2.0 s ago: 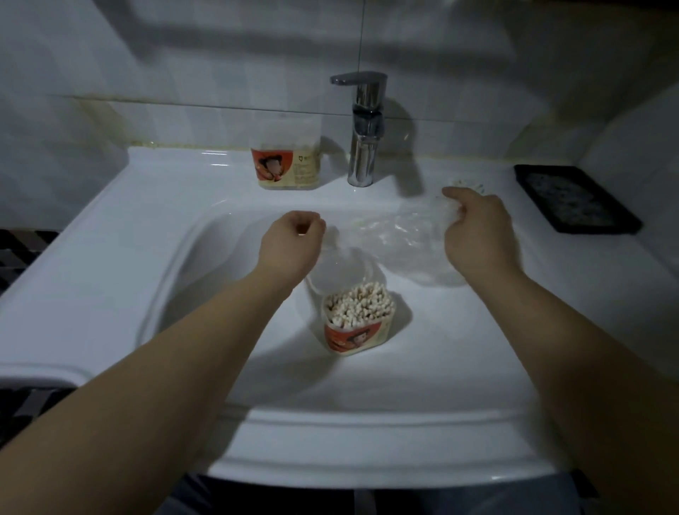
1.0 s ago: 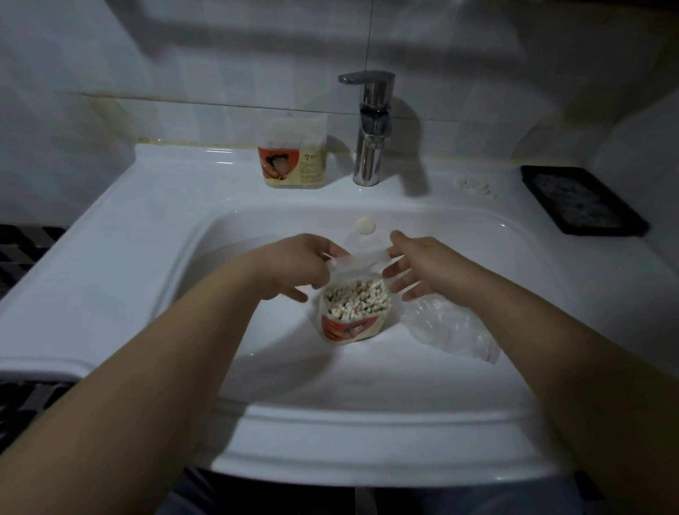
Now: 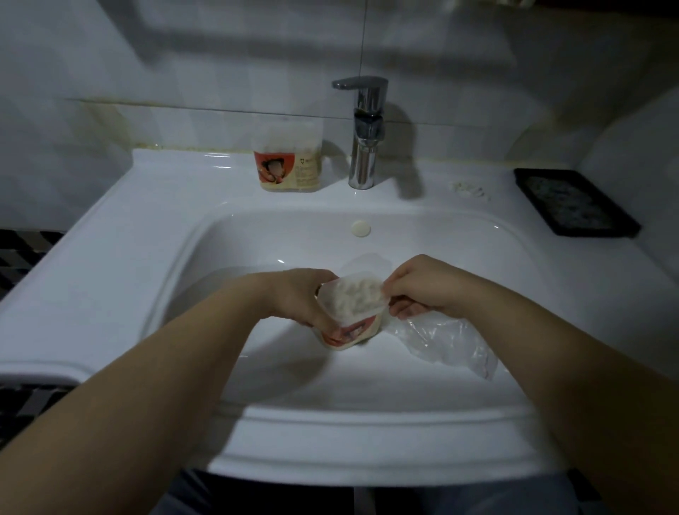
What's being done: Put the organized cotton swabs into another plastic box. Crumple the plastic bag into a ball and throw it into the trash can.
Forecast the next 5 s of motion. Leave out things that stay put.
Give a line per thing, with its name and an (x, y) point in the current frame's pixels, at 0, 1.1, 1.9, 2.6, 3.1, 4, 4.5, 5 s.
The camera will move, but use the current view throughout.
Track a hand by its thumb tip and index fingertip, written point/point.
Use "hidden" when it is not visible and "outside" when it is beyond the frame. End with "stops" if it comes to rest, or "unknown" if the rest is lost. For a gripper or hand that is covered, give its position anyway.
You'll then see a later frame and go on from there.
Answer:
plastic cotton swab box with red label: (351, 311) (227, 173) (170, 158) stops
clear plastic bag: (446, 340) (446, 340) (422, 334) (403, 329) (362, 288) (342, 271) (339, 283) (369, 289)
left hand: (341, 336)/(349, 300) (186, 161)/(173, 123) (139, 164)/(134, 127) (291, 246)/(300, 239) (346, 280)/(347, 276) (309, 246)/(309, 253) (331, 248)/(340, 255) (348, 259)/(348, 271)
right hand: (382, 291)/(384, 296) (259, 186)/(244, 163) (180, 173)/(177, 142) (385, 328)/(388, 303) (365, 239)/(343, 241) (401, 233)/(398, 235) (361, 255)/(362, 247) (413, 207)/(408, 205)

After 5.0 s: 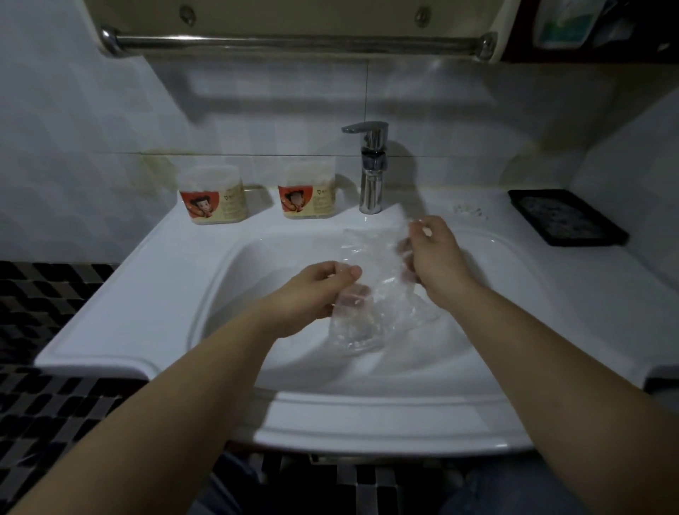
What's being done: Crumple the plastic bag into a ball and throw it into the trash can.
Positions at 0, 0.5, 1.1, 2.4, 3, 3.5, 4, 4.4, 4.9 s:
clear plastic bag: (378, 289) (334, 274) (359, 279) (362, 289) (350, 281) (243, 257) outside outside (20, 434)
left hand: (360, 269)/(361, 282) (296, 239)/(296, 230) (344, 278)/(339, 248) (355, 309)/(356, 291) (348, 285)/(349, 270) (256, 250)/(254, 242) outside outside outside
right hand: (414, 224)/(410, 223) (368, 311)/(364, 254) (375, 283)/(378, 242) (370, 273)/(364, 261) (358, 291)/(349, 271) (266, 260)/(274, 248) (14, 292)/(18, 294) outside (8, 438)/(16, 430)

